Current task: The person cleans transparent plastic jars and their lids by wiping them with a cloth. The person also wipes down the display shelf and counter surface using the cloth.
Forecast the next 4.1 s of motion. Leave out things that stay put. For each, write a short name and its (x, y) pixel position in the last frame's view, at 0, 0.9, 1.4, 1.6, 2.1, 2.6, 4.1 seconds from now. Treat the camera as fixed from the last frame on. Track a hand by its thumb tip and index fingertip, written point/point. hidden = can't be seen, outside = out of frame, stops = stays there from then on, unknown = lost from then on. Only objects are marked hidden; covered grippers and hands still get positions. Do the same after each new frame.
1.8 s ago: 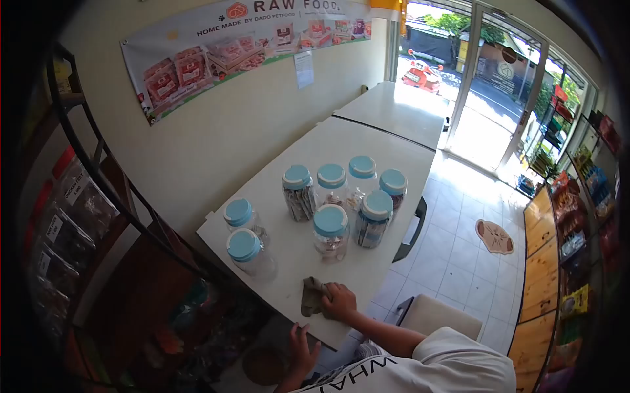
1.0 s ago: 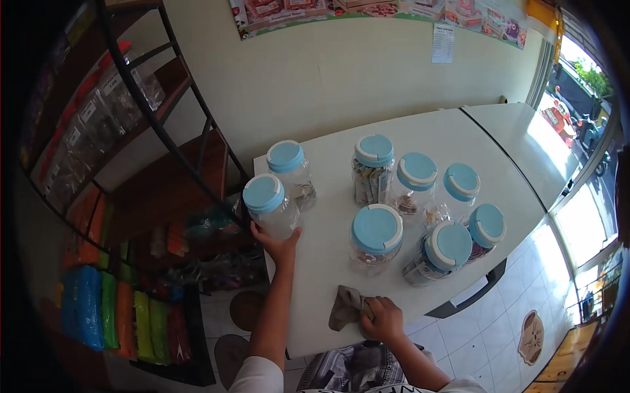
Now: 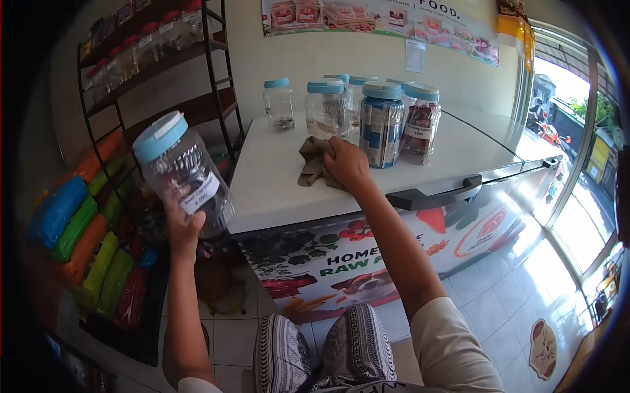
clear plastic jar with white label: (189, 185) (278, 361) (290, 365) (278, 371) (282, 359) (278, 336) (278, 358)
light blue jar lid: (160, 136) (290, 342) (330, 347) (302, 364) (310, 350) (249, 181) (274, 159)
olive-beige cleaning cloth: (316, 161) (329, 163) (329, 163) (329, 163) (329, 163) (329, 163) (299, 340)
left hand: (203, 214)/(177, 181) (299, 377)/(284, 346) (286, 391)/(264, 351) (260, 368)/(281, 351) (264, 354)/(288, 346) (252, 342)/(282, 337) (261, 345)/(286, 339)
right hand: (325, 154)/(333, 151) (278, 368)/(273, 336) (334, 344)/(334, 330) (309, 379)/(299, 355) (305, 361)/(303, 335) (241, 195)/(243, 166) (312, 342)/(307, 336)

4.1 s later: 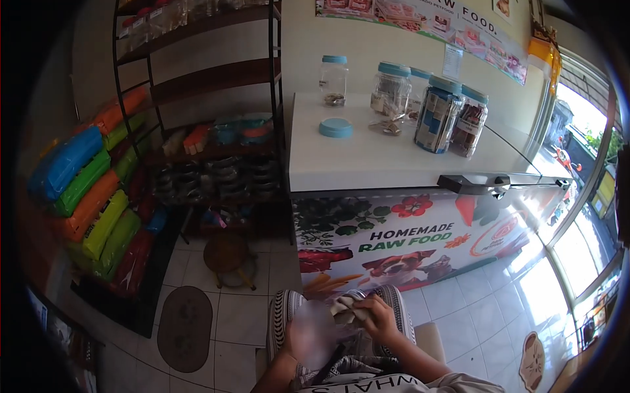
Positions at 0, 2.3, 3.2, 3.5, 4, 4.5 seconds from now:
clear plastic jar with white label: (312, 334) (328, 315) (363, 324) (360, 330) (355, 334) (344, 334)
olive-beige cleaning cloth: (349, 311) (315, 311) (351, 322) (344, 324) (343, 326) (333, 328)
left hand: (293, 319)/(318, 314) (296, 308)/(304, 289) (339, 332)/(333, 300) (333, 326)/(337, 298) (327, 328)/(333, 304) (319, 326)/(326, 303)
right hand: (364, 312)/(360, 306) (319, 322)/(313, 311) (357, 329)/(346, 326) (348, 334)/(339, 320) (339, 334)/(343, 311) (342, 344)/(333, 331)

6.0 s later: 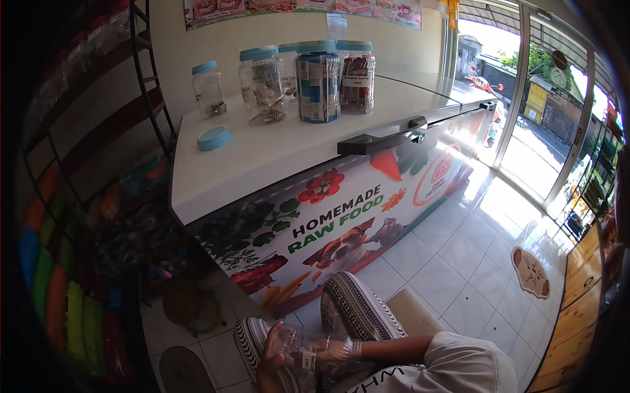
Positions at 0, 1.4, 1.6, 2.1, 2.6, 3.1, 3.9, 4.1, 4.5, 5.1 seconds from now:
clear plastic jar with white label: (312, 352) (290, 324) (282, 325) (282, 315) (289, 311) (272, 317) (275, 303) (278, 305) (281, 319) (280, 317)
olive-beige cleaning cloth: (300, 352) (286, 322) (278, 331) (272, 313) (274, 300) (283, 326) (282, 307) (288, 316) (283, 331) (289, 327)
left hand: (282, 357)/(281, 324) (259, 338)/(260, 318) (265, 339)/(286, 328) (259, 323)/(277, 309) (266, 332)/(280, 316) (262, 338)/(264, 307) (269, 327)/(263, 306) (261, 331)/(268, 306) (263, 333)/(276, 314) (268, 328)/(278, 315)
right hand: (314, 364)/(296, 358) (295, 343)/(279, 323) (278, 340)/(268, 316) (268, 330)/(258, 310) (275, 322)/(263, 302) (288, 336)/(277, 324) (286, 316)/(274, 302) (290, 324)/(273, 315) (287, 333)/(272, 321) (279, 331)/(267, 319)

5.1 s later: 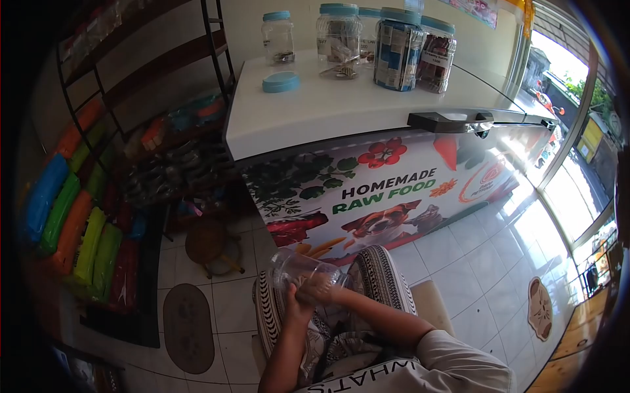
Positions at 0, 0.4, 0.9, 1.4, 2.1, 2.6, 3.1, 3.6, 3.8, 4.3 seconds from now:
clear plastic jar with white label: (306, 276) (320, 276) (308, 270) (290, 284) (293, 312) (284, 312) (276, 314) (283, 311) (277, 312) (269, 309)
olive-beige cleaning cloth: (311, 288) (300, 264) (303, 269) (299, 292) (306, 314) (304, 313) (298, 313) (302, 315) (303, 315) hidden
left hand: (291, 285)/(304, 273) (305, 288)/(315, 275) (292, 284)/(289, 260) (274, 301)/(247, 279) (319, 339)/(326, 306) (312, 335)/(303, 300) (306, 336)/(296, 300) (312, 337)/(308, 302) (308, 337)/(304, 300) (302, 335)/(291, 302)
right hand: (300, 290)/(291, 276) (302, 279)/(301, 256) (307, 278)/(303, 254) (302, 288)/(291, 278) (289, 319)/(278, 308) (312, 317)/(296, 306) (297, 306)/(284, 303) (298, 305)/(284, 303) (303, 302)/(288, 300) (286, 321)/(274, 309)

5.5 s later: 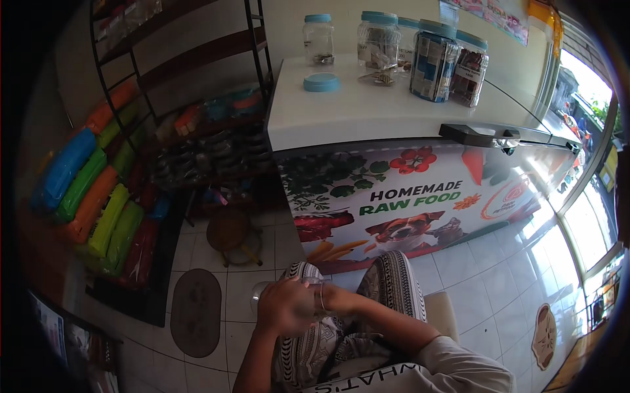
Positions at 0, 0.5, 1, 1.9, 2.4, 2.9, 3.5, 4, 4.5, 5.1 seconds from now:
clear plastic jar with white label: (288, 300) (298, 301) (297, 302) (291, 301) (312, 273) (337, 294) (348, 300) (352, 295) (338, 302) (356, 298)
olive-beige cleaning cloth: (306, 303) (313, 307) (316, 308) (323, 299) (325, 250) (327, 255) (348, 236) (358, 252) (352, 253) (360, 254)
left hand: (316, 324)/(309, 285) (322, 327)/(319, 290) (323, 327)/(319, 288) (313, 323)/(301, 286) (317, 282)/(299, 254) (305, 281)/(319, 262) (305, 284)/(348, 275) (343, 299)/(331, 268) (316, 300)/(346, 284) (352, 306)/(340, 270)
right hand: (306, 306)/(296, 295) (299, 312)/(289, 301) (298, 303)/(290, 299) (333, 296)/(321, 286) (331, 274)/(335, 248) (334, 274)/(340, 247) (363, 245)/(357, 230) (348, 258)/(355, 249) (358, 257)/(347, 245) (353, 253)/(363, 249)

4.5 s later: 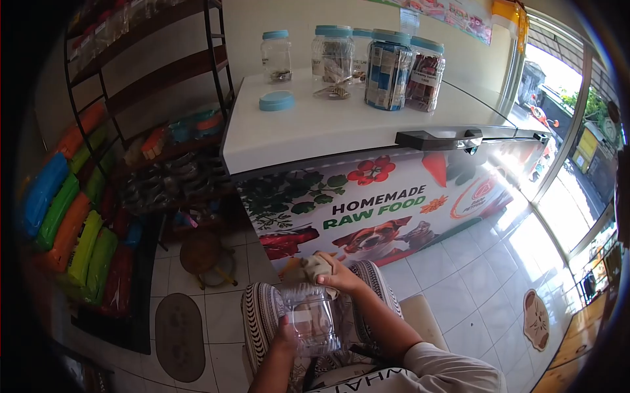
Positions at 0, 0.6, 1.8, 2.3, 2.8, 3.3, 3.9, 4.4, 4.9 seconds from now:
clear plastic jar with white label: (310, 316) (329, 310) (306, 310) (275, 277) (303, 297) (326, 303) (343, 320) (337, 322) (345, 326)
olive-beige cleaning cloth: (317, 268) (325, 268) (315, 262) (303, 286) (334, 263) (344, 268) (360, 303) (344, 318) (377, 276)
left hand: (288, 317)/(317, 298) (325, 319)/(310, 285) (281, 311)/(322, 295) (288, 290)/(260, 274) (278, 306)/(295, 280) (328, 327)/(310, 284) (338, 343)/(341, 304) (341, 345)/(334, 306) (344, 351)/(325, 311)
right hand: (323, 272)/(312, 260) (318, 268)/(328, 262) (325, 254)/(309, 250) (300, 311)/(294, 293) (344, 255)/(334, 250) (358, 268)/(346, 259) (359, 331)/(343, 326) (351, 325)/(339, 318) (393, 265)/(382, 253)

